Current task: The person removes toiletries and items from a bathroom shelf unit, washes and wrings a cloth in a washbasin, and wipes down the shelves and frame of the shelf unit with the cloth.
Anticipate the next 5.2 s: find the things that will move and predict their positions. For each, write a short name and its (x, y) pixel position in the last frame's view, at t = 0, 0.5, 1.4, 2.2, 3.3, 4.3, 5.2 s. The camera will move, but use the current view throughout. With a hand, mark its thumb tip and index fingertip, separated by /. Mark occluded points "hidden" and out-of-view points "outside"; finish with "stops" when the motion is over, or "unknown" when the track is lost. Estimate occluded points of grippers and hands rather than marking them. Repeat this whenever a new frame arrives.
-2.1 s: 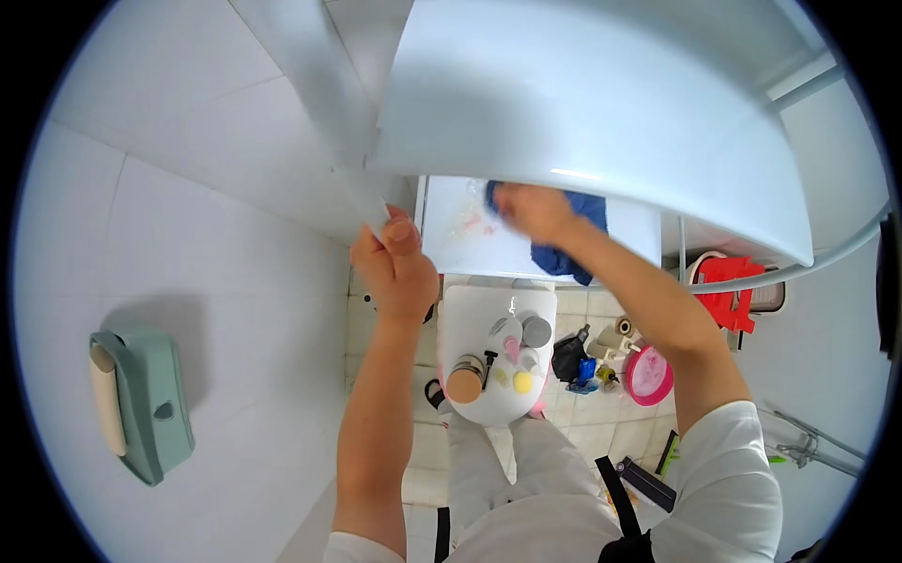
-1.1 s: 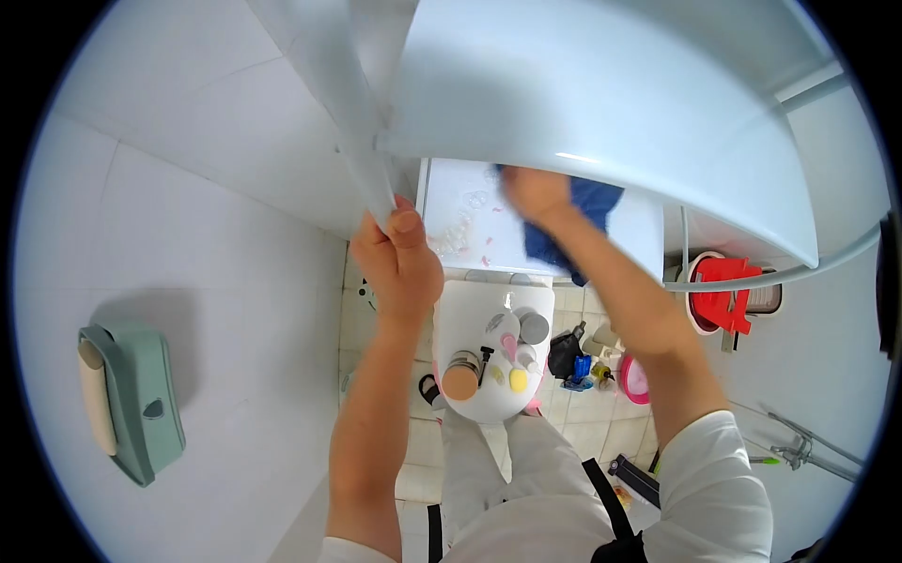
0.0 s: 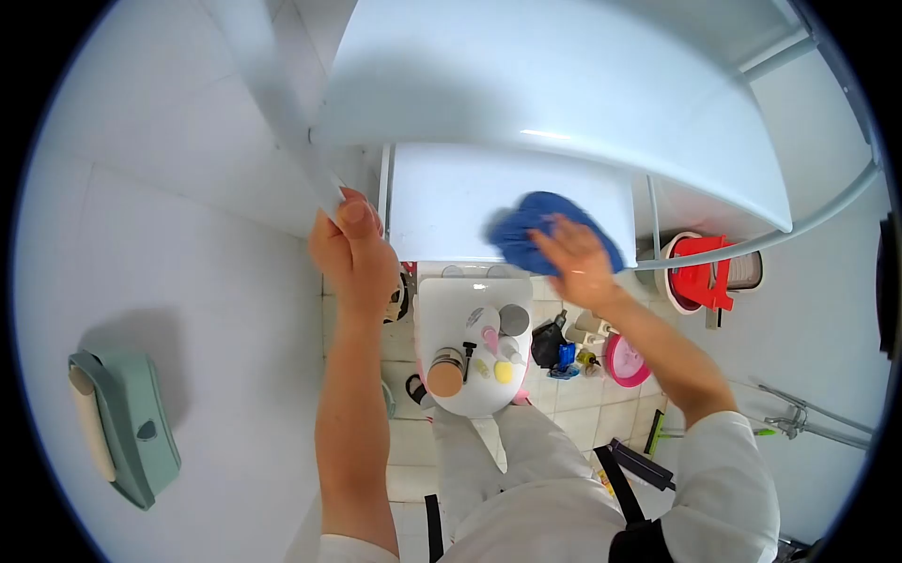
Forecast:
blue cloth: (543, 231) (456, 227) (443, 238) (655, 308) (636, 269) (603, 194) (582, 308)
left hand: (344, 202)/(363, 228) (343, 213)/(363, 234) (345, 234)/(365, 251) (340, 229)/(366, 249) (700, 164)/(716, 134) (726, 191)/(706, 182) (708, 367)/(729, 326)
right hand: (551, 273)/(535, 233) (438, 266)/(418, 225) (390, 175)/(396, 147) (659, 325)/(667, 300) (625, 276)/(647, 260) (602, 207)/(597, 204) (585, 305)/(583, 295)

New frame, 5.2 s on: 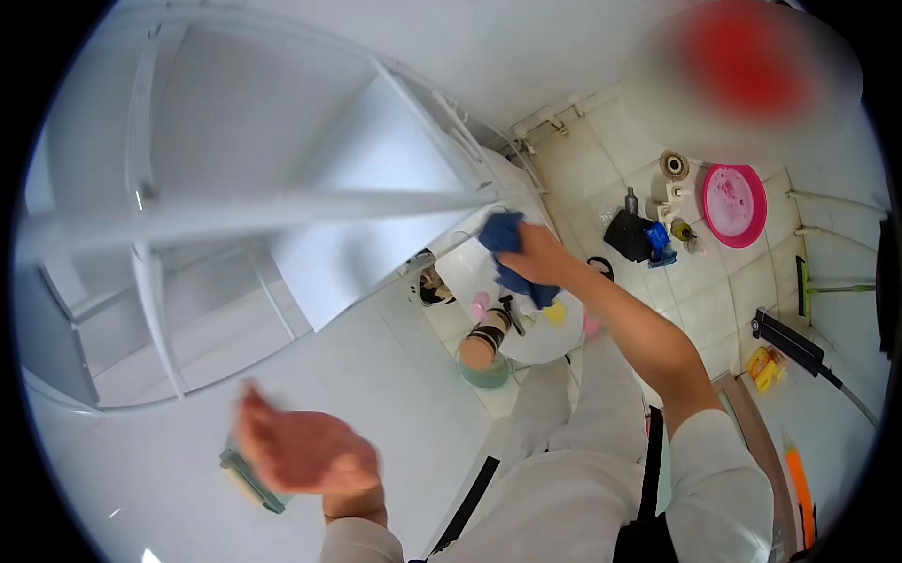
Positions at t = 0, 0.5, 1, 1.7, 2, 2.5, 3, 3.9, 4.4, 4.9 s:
blue cloth: (510, 253) (443, 221) (398, 243) (370, 284) (440, 221) (493, 221) (650, 277) (746, 210) (729, 200) (794, 214)
left hand: (346, 460)/(262, 435) (412, 450)/(407, 434) (415, 431)/(415, 415) (423, 428)/(424, 416) (427, 424)/(428, 416) (422, 437)/(421, 429) (507, 429)/(506, 420) (677, 306)/(675, 301) (692, 260)/(684, 259) (766, 240)/(753, 233)
right hand: (504, 251)/(511, 232) (423, 194)/(420, 175) (365, 259)/(361, 243) (365, 274)/(357, 274) (453, 214)/(430, 220) (515, 244)/(501, 231) (675, 279)/(660, 258) (753, 220)/(752, 216) (726, 214)/(731, 204) (802, 229)/(802, 217)

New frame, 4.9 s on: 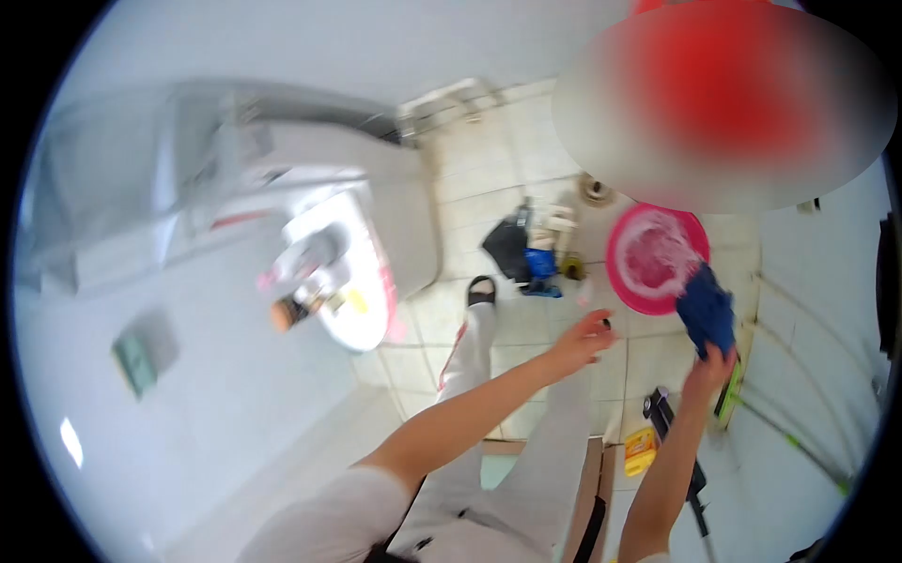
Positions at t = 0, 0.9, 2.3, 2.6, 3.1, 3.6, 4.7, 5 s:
blue cloth: (706, 311) (135, 297) (89, 243) (85, 248) (95, 257) (88, 257) outside outside
left hand: (613, 330)/(611, 310) (124, 288)/(135, 274) (73, 224)/(79, 210) (77, 218)/(77, 208) (75, 239)/(86, 224) (78, 260)/(78, 253) (188, 501)/(200, 498) outside
right hand: (709, 338)/(720, 321) (120, 291)/(131, 266) (66, 211)/(75, 202) (54, 209)/(61, 208) (76, 231)/(80, 209) (82, 237)/(90, 233) outside outside

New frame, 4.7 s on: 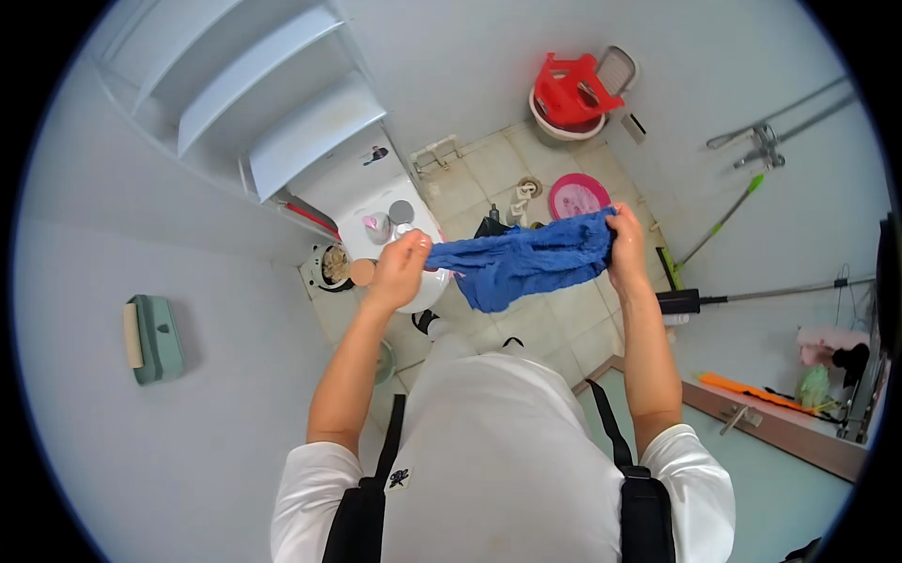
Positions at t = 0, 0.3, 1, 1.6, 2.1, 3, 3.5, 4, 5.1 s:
blue cloth: (528, 260) (593, 307) (636, 322) (528, 301) (623, 287) (648, 348) (695, 342) (682, 328) (690, 332)
left hand: (422, 240)/(430, 247) (582, 254)/(587, 271) (750, 318)/(744, 300) (475, 314)/(460, 217) (586, 348)/(608, 327) (650, 360)/(644, 342) (698, 336)/(699, 354) (679, 345)/(676, 324) (688, 344)/(683, 328)
right hand: (608, 218)/(603, 215) (642, 315)/(638, 307) (586, 325)/(581, 291) (541, 317)/(539, 288) (692, 188)/(677, 189) (671, 317)/(668, 307) (733, 338)/(719, 313) (695, 302)/(696, 302) (705, 314)/(708, 312)

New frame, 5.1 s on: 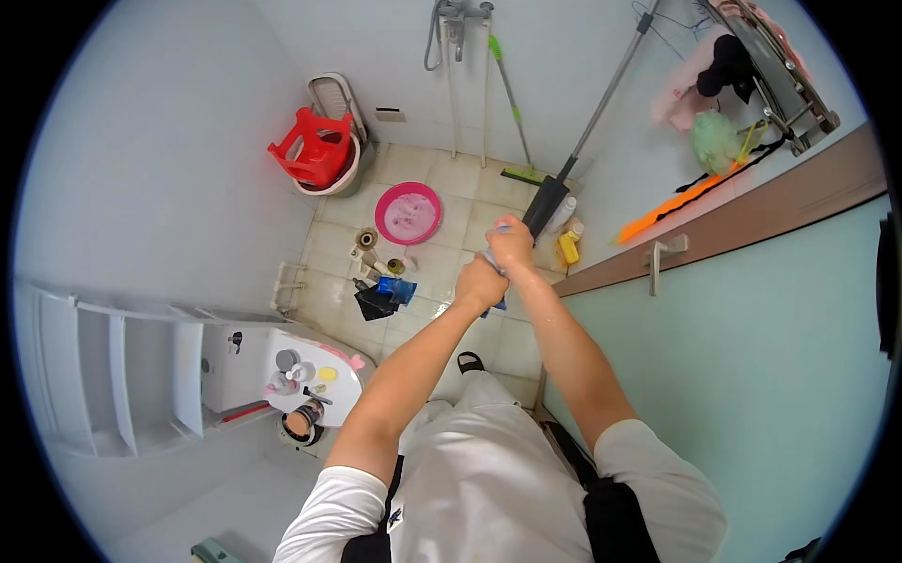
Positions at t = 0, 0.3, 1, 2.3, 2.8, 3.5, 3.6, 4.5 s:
blue cloth: (495, 263) (499, 277) (498, 267) (480, 257) (489, 289) (478, 276) (481, 270) (357, 355)
left hand: (503, 275)/(487, 266) (509, 274)/(503, 268) (516, 277)/(506, 275) (488, 275)/(469, 252) (484, 275)/(517, 276) (494, 279)/(481, 284) (493, 282)/(481, 286) (339, 368)/(342, 354)
right hand: (491, 234)/(495, 227) (502, 228)/(498, 224) (492, 228)/(494, 223) (476, 226)/(477, 216) (505, 224)/(498, 226) (462, 237)/(472, 239) (468, 241)/(480, 242) (365, 318)/(355, 308)

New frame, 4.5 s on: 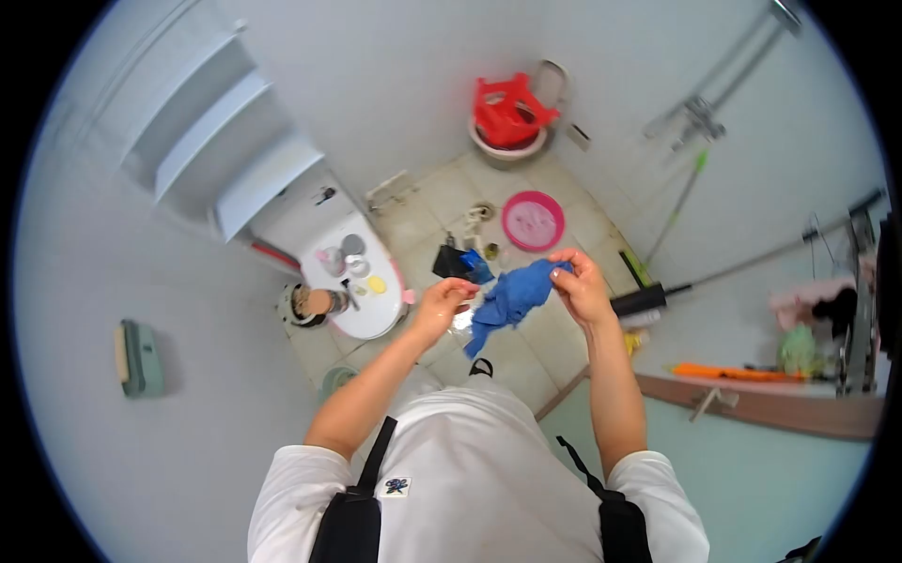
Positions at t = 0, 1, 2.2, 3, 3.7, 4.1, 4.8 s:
blue cloth: (513, 297) (231, 232) (188, 179) (184, 123) hidden hidden (148, 15)
left hand: (466, 292)/(475, 285) (242, 280)/(234, 270) (174, 169)/(181, 162) (145, 173)/(148, 162) unknown
right hand: (548, 276)/(546, 262) (220, 165)/(215, 162) (240, 167)/(239, 173) (230, 79)/(250, 45) unknown

